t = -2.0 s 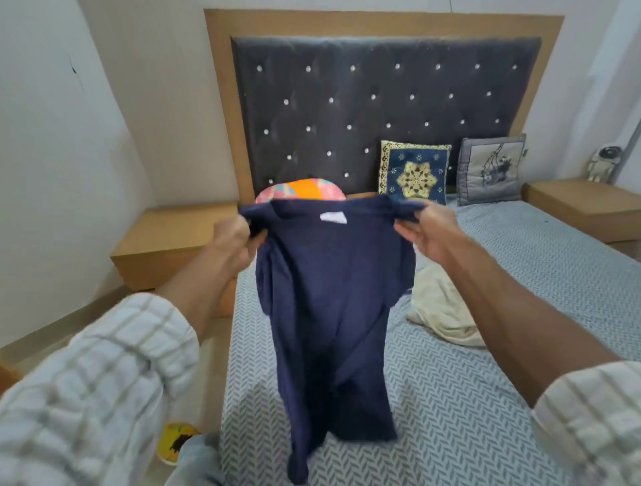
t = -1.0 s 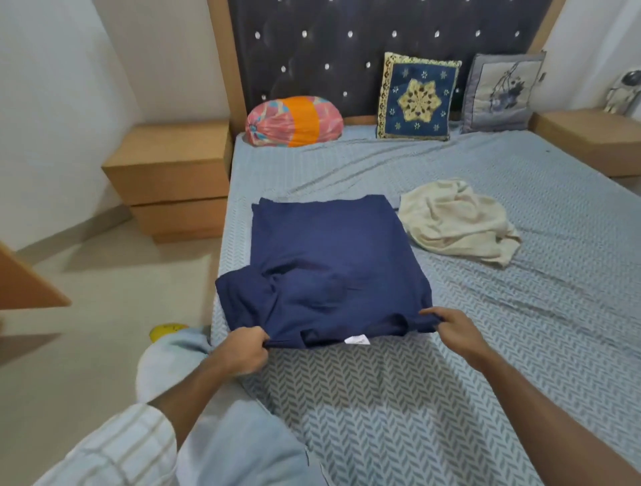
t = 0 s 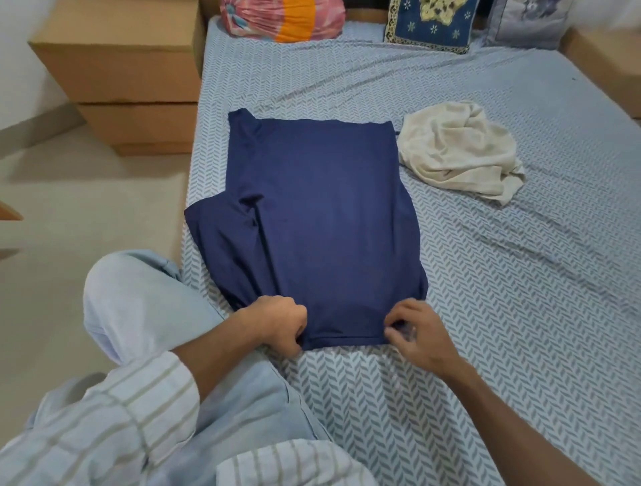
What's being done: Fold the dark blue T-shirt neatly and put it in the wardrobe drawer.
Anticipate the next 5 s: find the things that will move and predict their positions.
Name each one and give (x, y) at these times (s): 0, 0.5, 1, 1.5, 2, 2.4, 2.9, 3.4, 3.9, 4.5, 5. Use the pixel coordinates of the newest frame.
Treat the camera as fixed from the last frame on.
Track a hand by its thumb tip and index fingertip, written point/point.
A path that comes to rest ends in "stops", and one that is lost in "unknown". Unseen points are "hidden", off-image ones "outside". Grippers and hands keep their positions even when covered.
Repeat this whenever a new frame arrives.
dark blue T-shirt: (322, 222) (322, 210) (324, 206) (333, 204) (339, 203) (361, 196) (360, 191) (362, 196) (333, 210) (326, 214) (310, 225)
left hand: (293, 346)/(290, 338) (378, 332)/(382, 329) (374, 333)/(375, 337) (378, 338)/(381, 338) (436, 263)/(427, 264) (436, 217)/(432, 216) (444, 215)/(443, 212) (445, 205)/(443, 204) (413, 222)/(413, 203) (257, 264)/(246, 252) (221, 288)/(218, 290)
right hand: (388, 329)/(387, 324) (432, 277)/(434, 275) (464, 255)/(484, 246) (482, 244)/(493, 251) (485, 241)/(479, 251) (483, 247)/(482, 252) (479, 247)/(479, 248) (488, 250)/(489, 249) (486, 250)/(487, 250) (304, 334)/(305, 315) (283, 349)/(281, 346)

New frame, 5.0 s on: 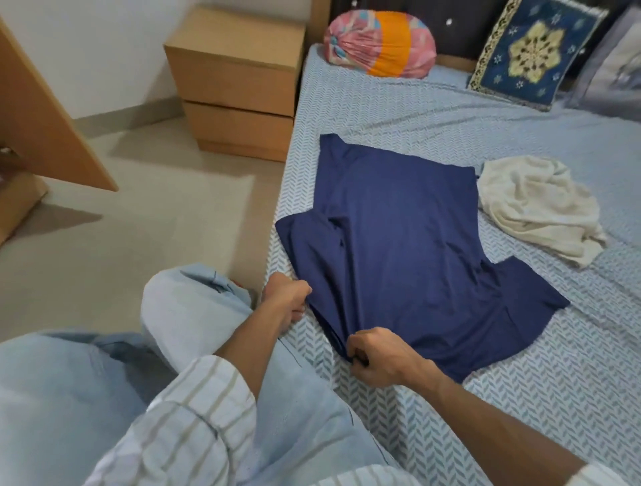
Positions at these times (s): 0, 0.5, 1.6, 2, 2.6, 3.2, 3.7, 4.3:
dark blue T-shirt: (406, 251) (395, 231) (388, 225) (387, 225) (396, 228) (412, 252) (420, 246) (411, 246)
left hand: (306, 292)/(303, 293) (318, 312)/(311, 315) (302, 275)/(294, 292) (294, 292)/(290, 290) (289, 303)/(283, 296) (334, 328)/(343, 310) (334, 273)/(336, 276) (335, 146)/(325, 146)
right hand: (359, 364)/(358, 361) (282, 225)/(279, 214) (259, 233)/(250, 217) (244, 228)/(234, 213) (272, 217)/(258, 199) (420, 308)/(414, 294) (358, 241)/(363, 246) (361, 245)/(368, 250)

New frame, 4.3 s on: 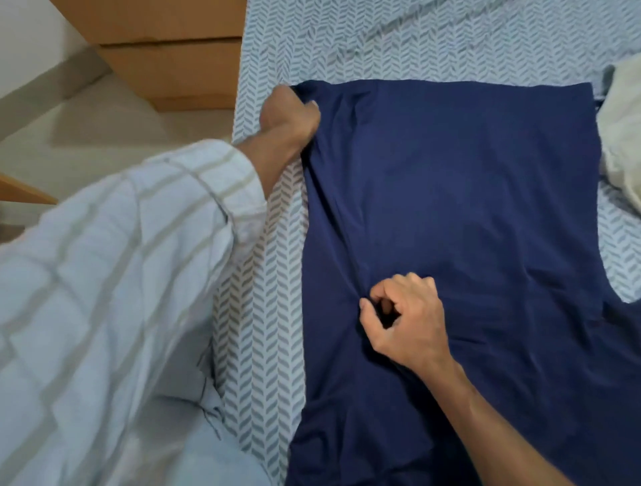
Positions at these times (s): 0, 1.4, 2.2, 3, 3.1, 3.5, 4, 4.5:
dark blue T-shirt: (461, 291) (484, 278) (482, 273) (492, 285) (498, 295) (504, 325) (502, 350) (503, 361)
left hand: (309, 98)/(293, 98) (364, 94)/(349, 95) (383, 11)/(390, 18) (378, 142)/(355, 121) (361, 253)/(345, 241) (340, 448)/(338, 409) outside/(352, 476) outside
right hand: (367, 298)/(380, 306) (413, 307)/(426, 303) (421, 304)/(428, 300) (431, 303)/(433, 279) (433, 301)/(439, 278) (414, 339)/(436, 325) (438, 375)/(464, 367) (459, 424)/(475, 377)

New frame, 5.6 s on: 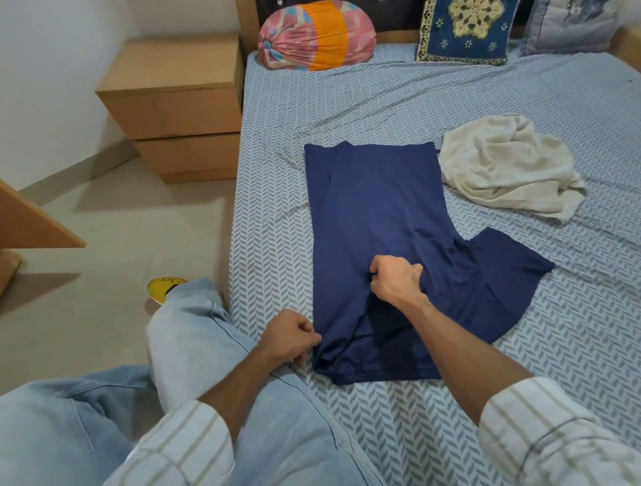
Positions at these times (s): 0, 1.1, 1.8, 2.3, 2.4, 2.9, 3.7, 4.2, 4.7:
dark blue T-shirt: (391, 251) (379, 245) (385, 242) (375, 238) (374, 237) (386, 242) (389, 244) (371, 247) (372, 237)
left hand: (314, 341)/(309, 348) (357, 250)/(357, 250) (362, 244)/(357, 247) (360, 245)/(356, 249) (360, 245)/(356, 249) (362, 241)/(361, 244) (382, 279)/(385, 262) (363, 245)/(371, 242) (363, 239)/(373, 245)
right hand: (386, 279)/(376, 273) (355, 207)/(361, 203) (356, 153)/(361, 146) (312, 148)/(312, 147) (309, 146)/(311, 147) (373, 189)/(373, 186) (438, 229)/(454, 240) (386, 256)/(381, 230) (417, 230)/(416, 225)

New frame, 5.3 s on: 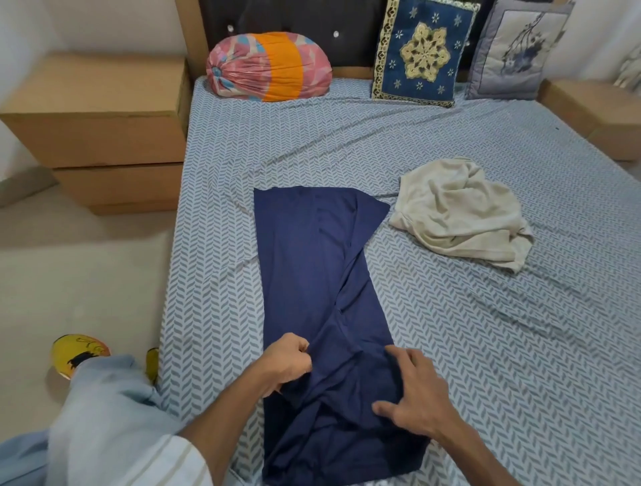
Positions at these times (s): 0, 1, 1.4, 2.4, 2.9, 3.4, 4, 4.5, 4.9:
left hand: (304, 368)/(309, 364) (342, 306)/(334, 314) (332, 314)/(327, 307) (336, 312)/(313, 308) (333, 315)/(312, 309) (328, 313)/(313, 309) (335, 347)/(296, 353) (306, 387)/(305, 389) (299, 391)/(289, 415)
right hand: (374, 405)/(384, 348) (345, 245)/(353, 255) (366, 192)/(367, 192) (323, 199)/(326, 195) (325, 167)/(327, 173) (316, 203)/(308, 193) (348, 294)/(342, 280) (396, 412)/(380, 396) (384, 410)/(382, 385)

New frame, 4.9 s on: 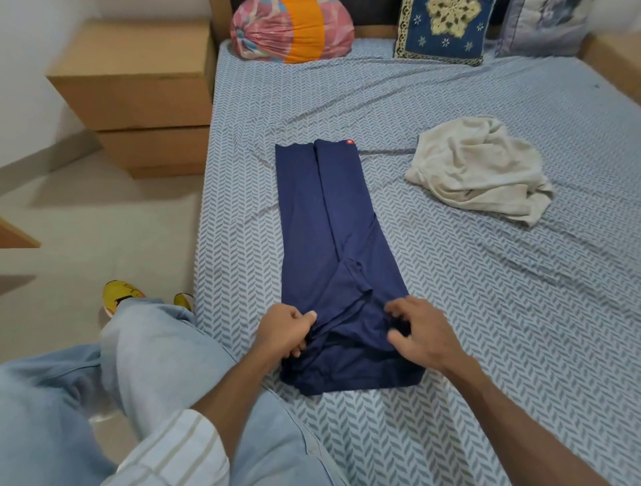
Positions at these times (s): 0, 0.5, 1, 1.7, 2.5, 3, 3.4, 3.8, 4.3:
left hand: (313, 312)/(304, 330) (307, 325)/(310, 339) (296, 306)/(297, 321) (301, 318)/(290, 310) (289, 321)/(287, 308) (289, 322)/(287, 308) (289, 294)/(282, 303) (285, 224)/(281, 234) (293, 153)/(287, 156)
right hand: (388, 330)/(387, 313) (322, 264)/(318, 265) (351, 337)/(338, 312) (340, 340)/(339, 341) (348, 358)/(348, 357) (344, 359)/(340, 355) (342, 291)/(343, 292) (355, 187)/(359, 193) (344, 154)/(349, 157)

